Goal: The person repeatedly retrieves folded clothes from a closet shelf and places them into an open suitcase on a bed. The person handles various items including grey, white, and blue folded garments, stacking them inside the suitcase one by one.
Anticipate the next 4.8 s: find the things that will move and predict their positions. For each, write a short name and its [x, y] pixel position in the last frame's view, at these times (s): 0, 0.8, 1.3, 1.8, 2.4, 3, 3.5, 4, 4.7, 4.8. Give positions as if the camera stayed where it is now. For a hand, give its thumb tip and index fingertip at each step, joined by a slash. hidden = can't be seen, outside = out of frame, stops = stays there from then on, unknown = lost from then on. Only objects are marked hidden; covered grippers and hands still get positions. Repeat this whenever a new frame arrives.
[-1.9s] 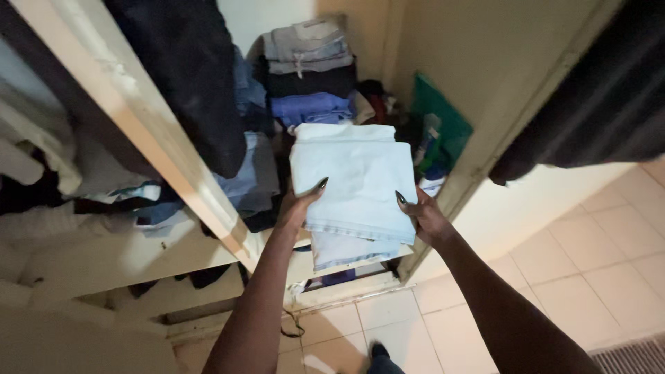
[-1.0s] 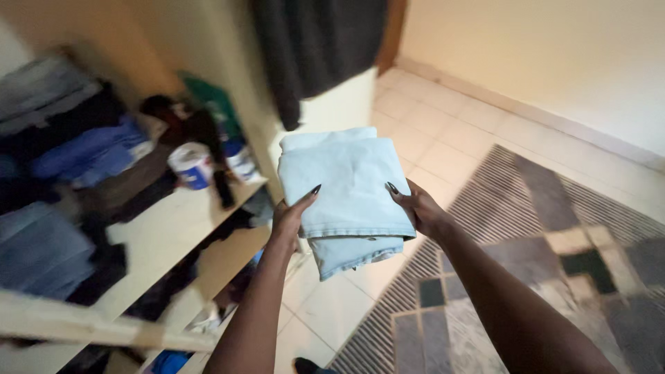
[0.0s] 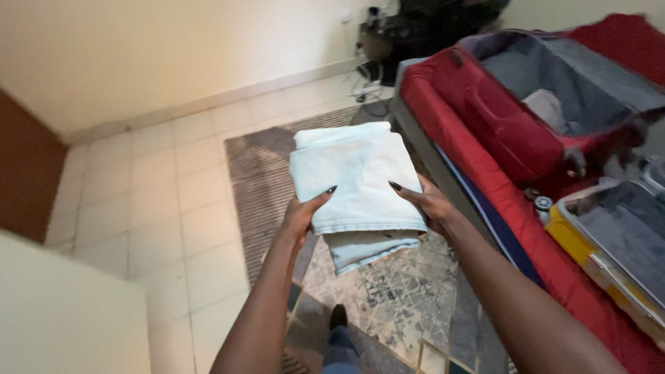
pale blue folded jeans: [356, 189] [454, 134] [519, 115] [549, 105] [574, 95] [559, 109] [565, 118] [531, 146] [546, 106] [546, 106]
left hand: [329, 197]/[326, 185] [431, 126]/[430, 126] [497, 101]/[493, 107] [530, 89]/[527, 97] [555, 75]/[552, 89] [550, 96]/[547, 100] [554, 118]/[550, 121] [526, 138]/[512, 139] [558, 110]/[583, 79] [558, 109]/[587, 78]
right hand: [397, 193]/[397, 174] [493, 148]/[499, 140] [552, 133]/[555, 127] [584, 116]/[585, 118] [598, 111]/[603, 116] [585, 125]/[612, 129] [590, 113]/[617, 109] [577, 130]/[604, 123] [556, 116]/[594, 106] [559, 119]/[597, 104]

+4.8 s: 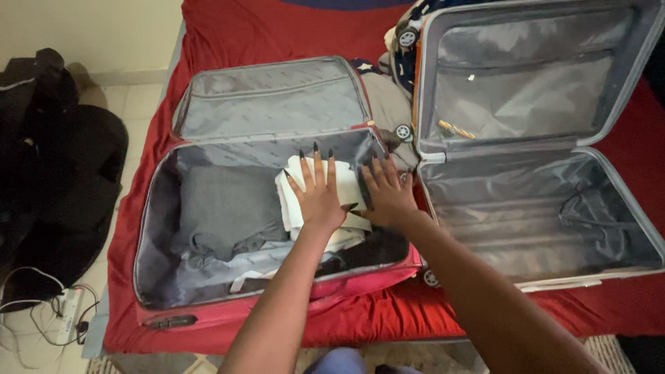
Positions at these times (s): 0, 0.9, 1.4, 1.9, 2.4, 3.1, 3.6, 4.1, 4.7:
left hand: [349, 210]/[329, 158] [386, 212]/[381, 154] [525, 280]/[555, 222] outside outside unknown
right hand: [362, 216]/[367, 167] [394, 217]/[411, 173] [536, 284]/[599, 249] outside outside unknown

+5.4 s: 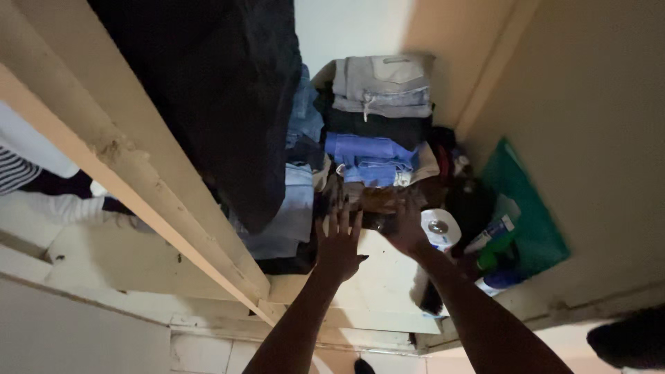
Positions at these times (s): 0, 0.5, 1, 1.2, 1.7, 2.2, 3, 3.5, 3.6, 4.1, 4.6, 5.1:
grey folded denim shorts with white pocket: [381, 85] [381, 85] [381, 85] [381, 85] [381, 85] [381, 85] [377, 105] [382, 104] [380, 103] [391, 116] [413, 159] [399, 213]
left hand: [366, 258]/[359, 212] [377, 246]/[365, 201] [376, 227]/[368, 193] [376, 225]/[368, 186] [374, 225]/[364, 191] [370, 190]/[361, 157] [364, 180]/[360, 132] [370, 184]/[362, 136] [371, 184]/[363, 135] [383, 175]/[343, 137] [348, 148]/[349, 152] [375, 184]/[374, 175]
right hand: [378, 231]/[399, 196] [399, 185]/[400, 185] [410, 151]/[406, 152] [403, 120]/[386, 121] [394, 125]/[385, 124] [394, 133]/[380, 135] [388, 113]/[392, 121] [390, 112]/[387, 117] [389, 114]/[387, 120] [414, 136]/[408, 133] [453, 175]/[447, 171] [469, 213]/[455, 210]

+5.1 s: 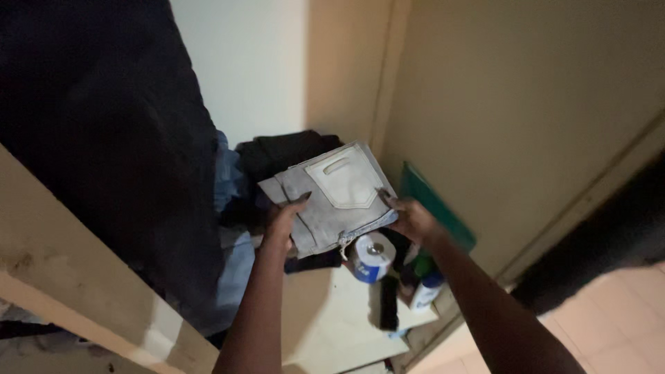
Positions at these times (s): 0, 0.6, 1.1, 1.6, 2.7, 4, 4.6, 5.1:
grey folded denim shorts with white pocket: [330, 199] [372, 249] [420, 294] outside hidden hidden hidden hidden
left hand: [305, 203]/[302, 197] [343, 231]/[346, 218] [382, 265]/[386, 241] outside/[562, 351] unknown
right hand: [390, 199]/[379, 202] [419, 248]/[408, 242] [480, 302]/[461, 292] outside unknown

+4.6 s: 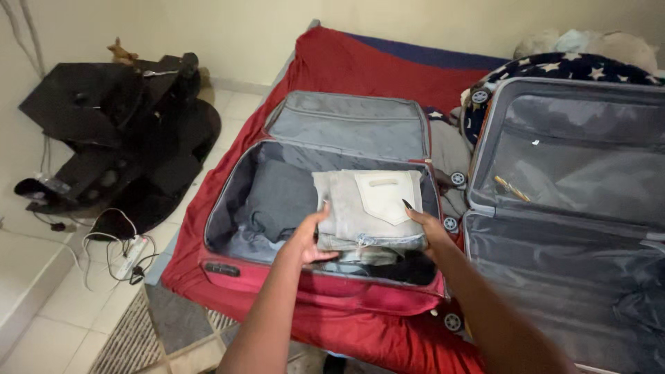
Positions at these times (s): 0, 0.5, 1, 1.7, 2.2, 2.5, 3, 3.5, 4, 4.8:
grey folded denim shorts with white pocket: [369, 208] [360, 196] [355, 211] [361, 194] hidden hidden hidden hidden hidden hidden
left hand: [328, 214]/[336, 221] [334, 211]/[330, 203] [328, 228]/[317, 205] [514, 241]/[532, 213] outside outside unknown
right hand: [409, 213]/[399, 215] [395, 216]/[391, 211] [375, 246]/[376, 230] [532, 283]/[566, 266] outside outside unknown

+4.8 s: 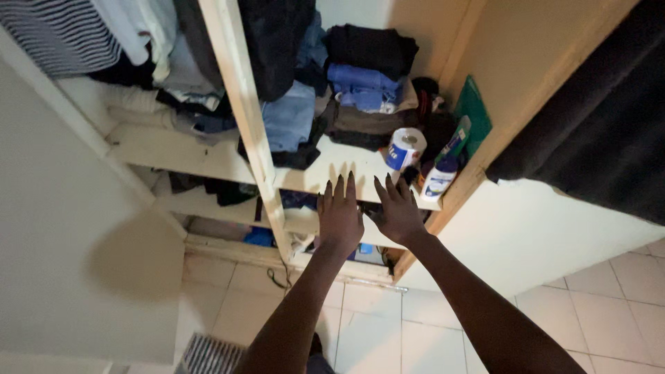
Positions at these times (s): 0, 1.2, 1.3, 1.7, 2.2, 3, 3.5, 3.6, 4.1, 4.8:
black folded garment: [371, 50] [371, 50] [371, 50] [371, 50] [362, 48] [362, 62] [358, 30] [355, 35] [350, 47] [350, 111]
left hand: [357, 213]/[350, 175] [358, 116]/[351, 85] [361, 111]/[353, 80] [363, 103]/[356, 75] [366, 99]/[359, 71] [371, 100]/[360, 72] [363, 89]/[348, 79] [357, 85]/[346, 88] [343, 92]/[336, 102] [342, 140]/[349, 145]
right hand: [371, 215]/[378, 177] [378, 114]/[382, 109] [381, 109]/[384, 104] [397, 84]/[389, 87] [392, 77]/[388, 83] [398, 92]/[402, 98] [383, 75]/[383, 78] [380, 76]/[379, 80] [385, 108]/[382, 93] [413, 145]/[413, 154]

